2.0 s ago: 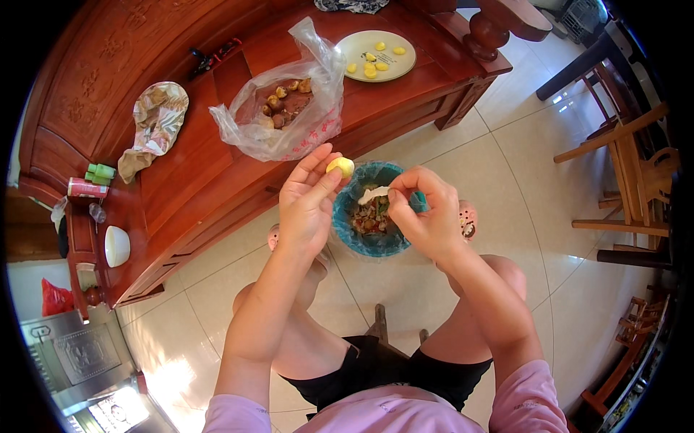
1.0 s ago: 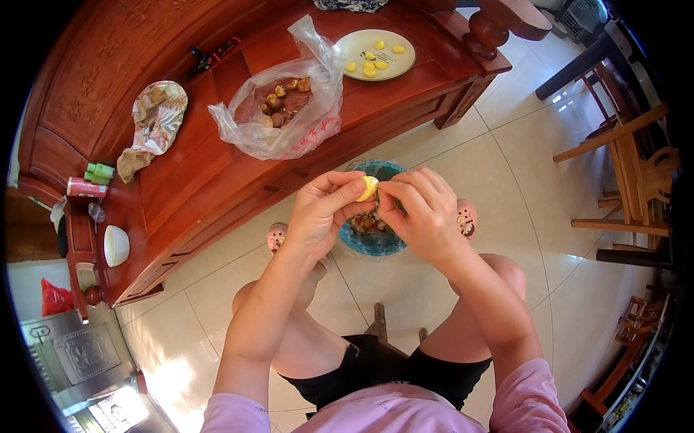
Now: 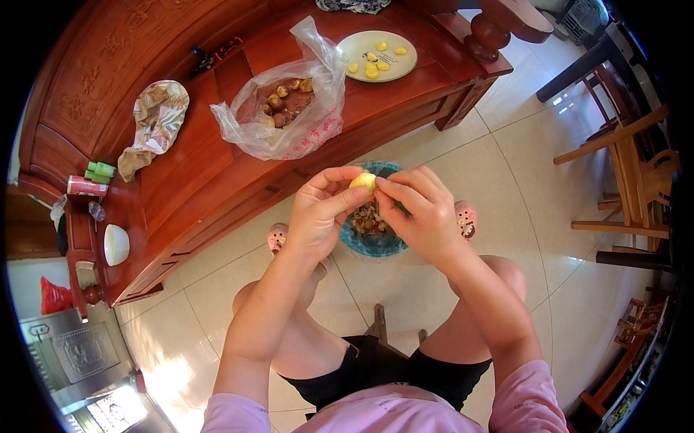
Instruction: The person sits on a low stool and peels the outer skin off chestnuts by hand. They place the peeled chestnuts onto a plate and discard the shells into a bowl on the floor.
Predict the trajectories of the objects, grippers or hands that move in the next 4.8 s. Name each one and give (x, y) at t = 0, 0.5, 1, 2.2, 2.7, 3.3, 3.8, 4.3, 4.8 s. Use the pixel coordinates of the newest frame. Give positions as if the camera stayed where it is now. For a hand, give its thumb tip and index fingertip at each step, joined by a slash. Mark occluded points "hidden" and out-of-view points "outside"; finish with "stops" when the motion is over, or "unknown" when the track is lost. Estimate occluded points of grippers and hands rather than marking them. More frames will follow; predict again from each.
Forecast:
peeled yellow chestnut: (363, 183) (367, 189) (355, 183) (401, 68) (387, 63) stops
chestnut: hidden hidden hidden hidden hidden hidden (370, 174) (349, 190) (363, 188)
left hand: (360, 190)/(357, 172) (359, 193)/(362, 170) (334, 168)/(365, 170) (367, 162)/(379, 165) (393, 184)/(395, 180) (398, 198)/(395, 184) (367, 202)/(358, 152) (356, 201)/(355, 178) (363, 205)/(368, 173)
right hand: (385, 195)/(386, 184) (394, 186)/(403, 183) (390, 197)/(398, 194) (397, 62)/(402, 69) (313, 92)/(315, 90) (313, 94)/(317, 88) (377, 155)/(373, 175) (378, 184)/(367, 178) (374, 193)/(369, 188)

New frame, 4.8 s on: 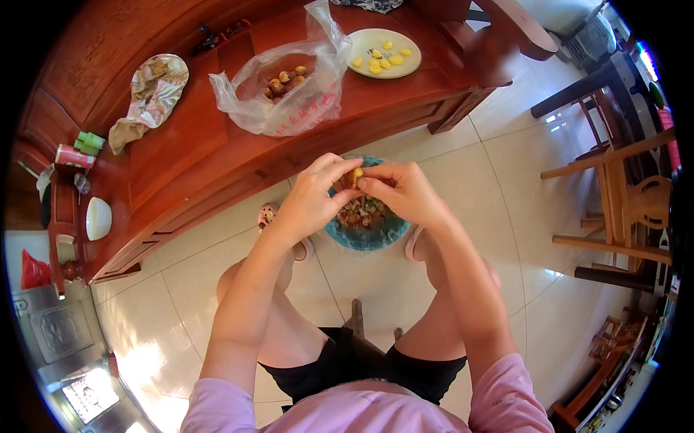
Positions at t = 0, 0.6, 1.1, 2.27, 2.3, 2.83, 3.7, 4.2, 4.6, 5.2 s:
chestnut: (355, 176) (347, 184) (355, 175) (337, 159) (336, 161) (335, 170) (337, 169) (340, 167) (340, 167) (350, 182)
left hand: (353, 193)/(361, 162) (340, 190)/(356, 169) (349, 185)/(361, 165) (331, 161)/(335, 147) (330, 159)/(335, 147) (331, 158)/(336, 159) (335, 165)/(338, 165) (337, 162)/(334, 157) (341, 167)/(334, 163) (343, 171)/(353, 175)
right hand: (365, 182)/(360, 177) (348, 195)/(350, 186) (353, 183)/(354, 172) (362, 191)/(360, 186) (361, 192)/(358, 186) (358, 191)/(356, 138) (353, 182)/(351, 171) (348, 160)/(345, 170) (346, 165)/(344, 178) (357, 174)/(351, 192)

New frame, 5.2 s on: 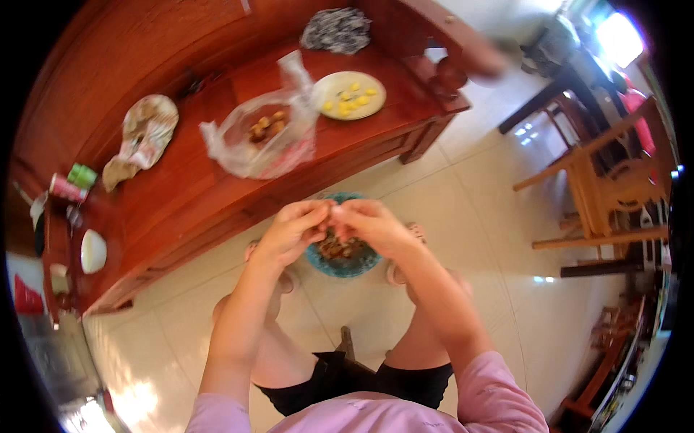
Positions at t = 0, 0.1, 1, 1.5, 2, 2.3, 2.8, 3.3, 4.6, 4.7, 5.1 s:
chestnut: (330, 215) (328, 213) (328, 223) (316, 225) (331, 217) (334, 210) (339, 214) stops
left hand: (323, 207)/(332, 209) (321, 206)/(328, 212) (331, 214)/(331, 222) (320, 200)/(333, 208) (335, 224)/(334, 209) (338, 219)/(335, 198) (340, 224)/(342, 198) (339, 227)/(343, 205) (337, 227)/(339, 205) (336, 225)/(339, 202) (338, 225)/(343, 201)
right hand: (334, 209)/(331, 224) (336, 205)/(333, 223) (338, 213)/(335, 230) (354, 227)/(341, 199) (353, 202)/(346, 200) (346, 206)/(335, 202) (347, 209)/(335, 207) (344, 215)/(333, 216) (347, 220)/(338, 215) stops

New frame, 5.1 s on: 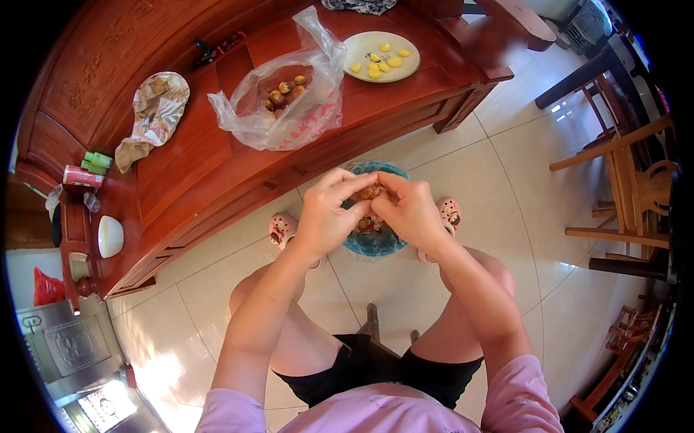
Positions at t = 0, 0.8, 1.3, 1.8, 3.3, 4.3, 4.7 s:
chestnut: (369, 192) (345, 170) (360, 185) (352, 186) (364, 172) (360, 177) (365, 178)
left hand: (367, 203)/(374, 175) (345, 181)/(352, 156) (358, 195)/(366, 173) (349, 194)/(358, 175) (362, 176)/(364, 158) (351, 176)/(359, 162) (371, 192)/(366, 162)
right hand: (377, 194)/(370, 186) (406, 186)/(385, 179) (384, 180)/(373, 178) (364, 193)/(359, 196) (377, 180)/(364, 174) (386, 208)/(370, 200) (379, 180)/(369, 172)

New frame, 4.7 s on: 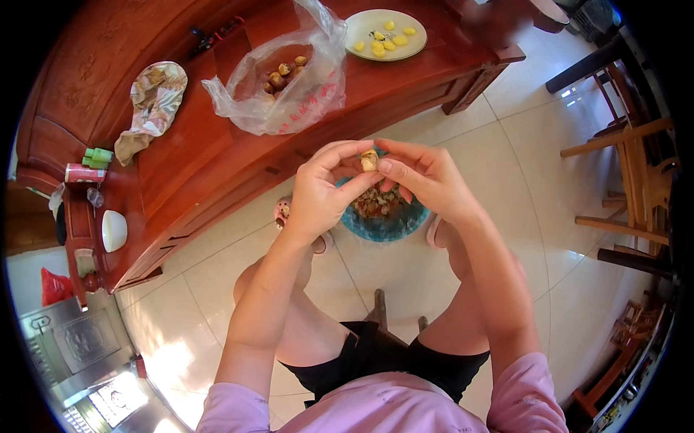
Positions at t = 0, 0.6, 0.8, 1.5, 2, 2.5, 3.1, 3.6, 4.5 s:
left hand: (376, 176)/(371, 145) (370, 185)/(378, 155) (368, 182)/(375, 151) (369, 166)/(377, 142) (370, 168)/(365, 140) (370, 173)/(368, 151) (344, 157)/(359, 139) (360, 163)/(363, 148) (353, 155)/(369, 148)
right hand: (385, 163)/(375, 155) (379, 183)/(379, 174) (377, 179)/(378, 166) (403, 151)/(391, 145) (381, 166)/(377, 151) (379, 162)/(379, 147) (393, 183)/(387, 180) (383, 164)/(378, 164) (394, 164)/(389, 162)

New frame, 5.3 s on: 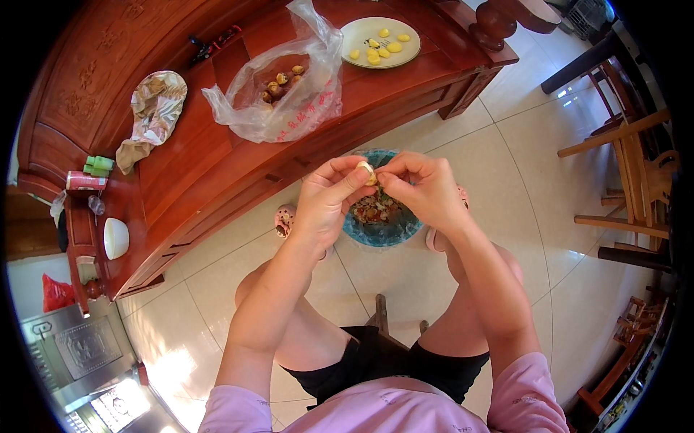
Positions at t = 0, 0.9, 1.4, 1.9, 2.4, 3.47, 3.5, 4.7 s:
left hand: (360, 168)/(363, 161) (355, 167)/(368, 153) (346, 160)/(362, 152) (357, 166)/(365, 158) stops
right hand: (382, 177)/(382, 176) (392, 165)/(394, 160) (388, 175)/(389, 169) (378, 181)/(378, 169) (384, 174)/(384, 168) (396, 163)/(397, 162) (396, 164)/(397, 163) (383, 177)/(387, 172)

